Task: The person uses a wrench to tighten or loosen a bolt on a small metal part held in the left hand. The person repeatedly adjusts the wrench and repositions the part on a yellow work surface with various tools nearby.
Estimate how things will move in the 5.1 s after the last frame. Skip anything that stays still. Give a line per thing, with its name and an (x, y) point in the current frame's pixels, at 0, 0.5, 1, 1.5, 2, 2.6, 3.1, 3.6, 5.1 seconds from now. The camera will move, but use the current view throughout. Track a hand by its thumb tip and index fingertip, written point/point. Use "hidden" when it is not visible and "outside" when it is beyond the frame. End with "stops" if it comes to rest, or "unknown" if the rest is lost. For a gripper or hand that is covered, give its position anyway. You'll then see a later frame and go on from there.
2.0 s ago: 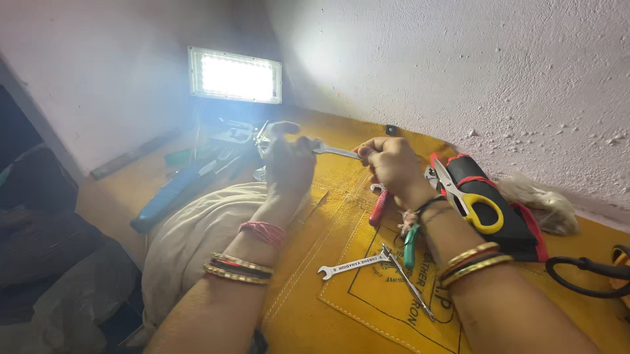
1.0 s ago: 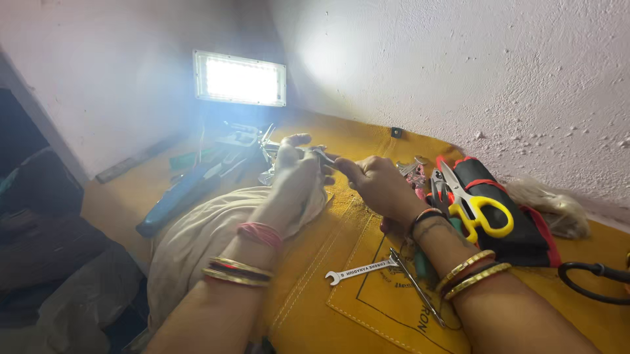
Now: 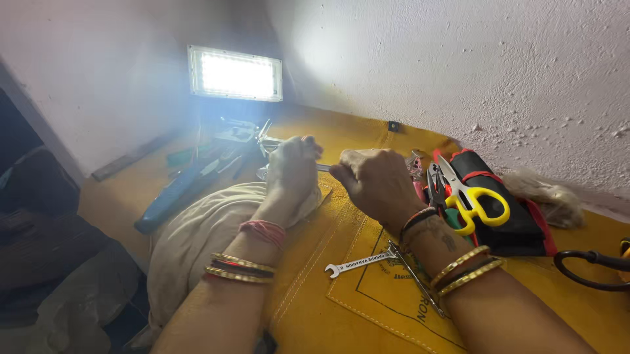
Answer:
silver open-end wrench: (324, 168) (326, 164) (335, 174) (342, 169) (341, 166) (319, 162) (321, 176) (350, 143) hidden
small silver wrench with lettering: (361, 262) (361, 262) (361, 262) (361, 262) (361, 262) (361, 262) (361, 262) (361, 262) (369, 247)
beige cloth: (212, 236) (211, 237) (211, 238) (212, 237) (216, 235) (212, 237) (211, 244) (210, 239) (216, 263)
left hand: (311, 146)/(318, 145) (307, 144)/(321, 139) (330, 154)/(330, 149) (342, 151)/(339, 156) (333, 145)/(331, 141) (285, 130)/(288, 128) (273, 138)/(274, 134) (305, 170)/(288, 178) (312, 198)/(297, 194)
right hand: (332, 168)/(348, 171) (336, 161)/(344, 163) (337, 163)/(343, 189) (342, 153)/(341, 173) (349, 155)/(340, 164) (348, 156)/(337, 161) (332, 176)/(334, 190) (368, 143)/(362, 140) (372, 260)/(373, 259)

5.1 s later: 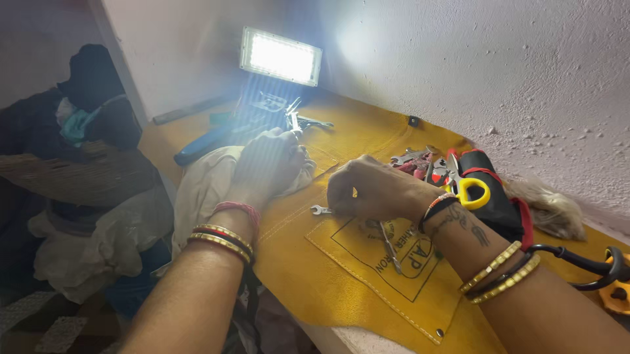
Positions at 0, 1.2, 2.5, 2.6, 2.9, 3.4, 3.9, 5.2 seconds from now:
small silver wrench with lettering: (345, 210) (347, 142) (349, 142) (348, 140) (364, 137) (347, 133) (345, 135) (346, 141)
beige cloth: (215, 192) (229, 185) (234, 184) (235, 184) (234, 181) (231, 181) (227, 183) (237, 182)
left hand: (303, 159)/(293, 154) (334, 143)/(341, 138) (352, 149)/(329, 118) (355, 141)/(328, 110) (357, 152)/(336, 124) (326, 132)/(329, 128) (331, 140)/(323, 140) (341, 143)/(333, 136)
right hand: (333, 208)/(336, 210) (357, 134)/(356, 133) (359, 133)/(351, 133) (362, 134)/(353, 133) (387, 123)/(379, 123) (373, 127)/(369, 121) (364, 123)/(359, 122) (371, 142)/(357, 138)

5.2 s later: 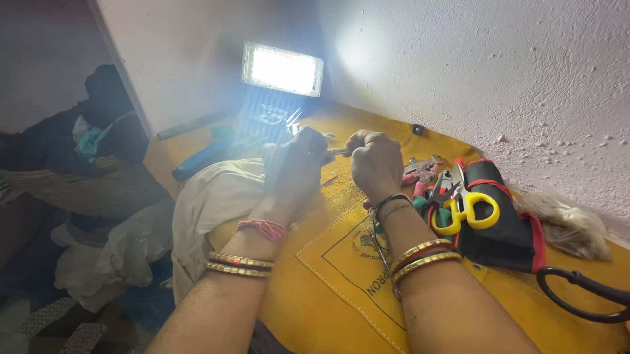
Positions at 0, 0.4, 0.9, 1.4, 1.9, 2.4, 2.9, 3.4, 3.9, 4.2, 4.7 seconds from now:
small silver wrench with lettering: (338, 151) (331, 154) (340, 166) (327, 166) (319, 158) (319, 148) (326, 145) (334, 150) (332, 156) (332, 149) (320, 143)
beige cloth: (220, 201) (211, 201) (217, 201) (215, 201) (213, 201) (214, 201) (215, 201) (210, 203) (210, 197) (208, 196) (214, 198)
left hand: (329, 155)/(321, 148) (307, 168)/(308, 160) (320, 169)/(306, 155) (314, 170)/(304, 159) (305, 166)/(293, 163) (296, 159)/(291, 148) (311, 167)/(318, 158) (321, 143)/(326, 141) (322, 151)/(317, 133) (334, 158)/(322, 140) (323, 149)/(307, 135)
right hand: (363, 152)/(348, 148) (354, 140)/(347, 144) (346, 140)/(350, 154) (329, 162)/(332, 157) (349, 160)/(327, 151) (343, 156)/(336, 146) (350, 157)/(333, 143) (354, 154)/(341, 147) (356, 147)/(350, 141) (341, 144)/(341, 138) (331, 163)/(327, 140)

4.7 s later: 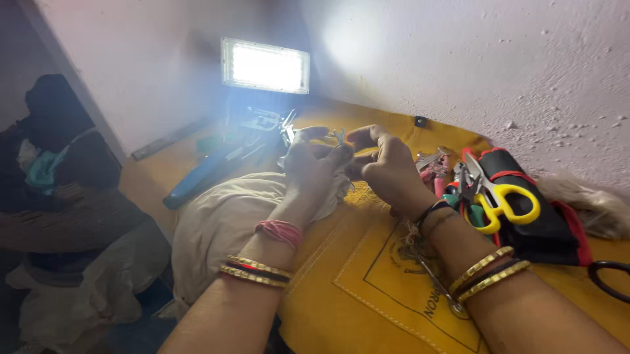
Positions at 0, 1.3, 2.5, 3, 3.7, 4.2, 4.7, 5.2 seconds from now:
small silver wrench with lettering: (342, 144) (360, 154) (376, 161) (363, 156) (367, 147) (342, 155) (342, 155) (338, 161)
left hand: (347, 150)/(323, 134) (351, 145)/(326, 126) (362, 163)/(361, 150) (361, 157)/(324, 147) (356, 164)/(351, 153) (325, 158)/(326, 134) (323, 163)/(311, 149) (299, 141)/(307, 140)
right hand: (359, 165)/(349, 139) (375, 152)/(368, 143) (401, 150)/(390, 149) (378, 154)/(365, 149) (387, 134)/(384, 130) (358, 163)/(354, 157) (363, 166)/(353, 159) (367, 166)/(349, 159)

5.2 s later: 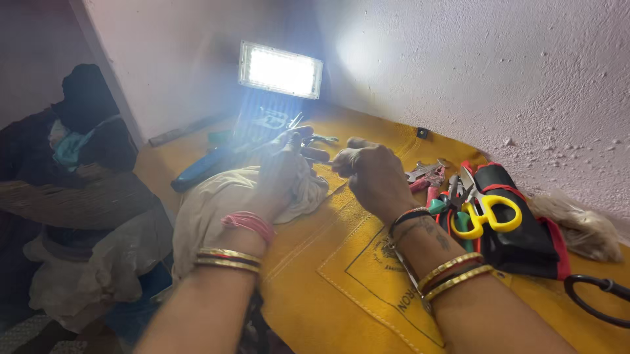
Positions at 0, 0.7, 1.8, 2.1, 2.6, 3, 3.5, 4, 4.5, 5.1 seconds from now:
small silver wrench with lettering: (327, 163) (312, 140) hidden hidden hidden hidden hidden hidden hidden hidden
larger steel wrench: hidden hidden hidden (354, 135) (349, 170) (362, 156) (355, 156) (371, 148) (375, 148) (376, 144)
beige cloth: (219, 206) (216, 216) (223, 216) (219, 215) (224, 214) (225, 218) (225, 217) (227, 214) (229, 214) (224, 212)
left hand: (293, 143)/(302, 143) (293, 153)/(293, 154) (308, 152)/(318, 155) (298, 137)/(301, 139) (308, 150)/(300, 149) (363, 146)/(353, 143) (355, 158)/(350, 161) (358, 164)/(353, 182) (365, 161)/(358, 178) (351, 170)/(353, 163)
right hand: (352, 169)/(336, 161) (320, 150)/(324, 146) (404, 160)/(403, 161) (368, 107)/(374, 111) (363, 149)/(361, 145) (360, 160)/(365, 160) (359, 151)/(357, 148) (387, 127)/(386, 123) (395, 129)/(392, 122) (403, 128)/(400, 124)

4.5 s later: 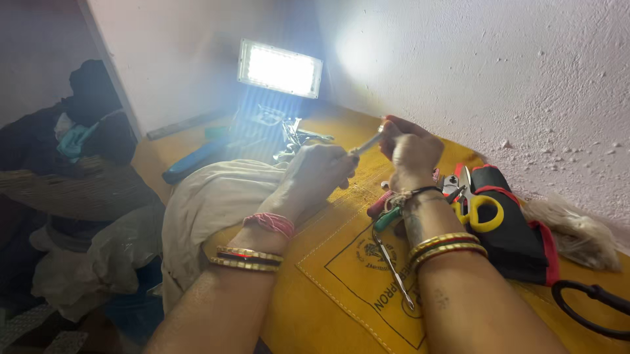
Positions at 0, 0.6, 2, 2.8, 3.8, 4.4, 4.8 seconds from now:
larger steel wrench: (367, 145) (369, 141) (331, 147) (328, 142) (327, 142) (329, 142) (343, 151)
left hand: (353, 156)/(348, 174) (343, 165)/(346, 160) (305, 144)/(302, 128) (312, 149)/(312, 129) (319, 146)/(318, 142) (309, 141)/(304, 136) (330, 140)/(328, 133)
right hand: (390, 126)/(387, 119) (398, 126)/(395, 122) (363, 142)/(364, 138) (347, 141)/(347, 161) (341, 151)/(334, 157) (358, 145)/(350, 147) (368, 144)/(355, 147)

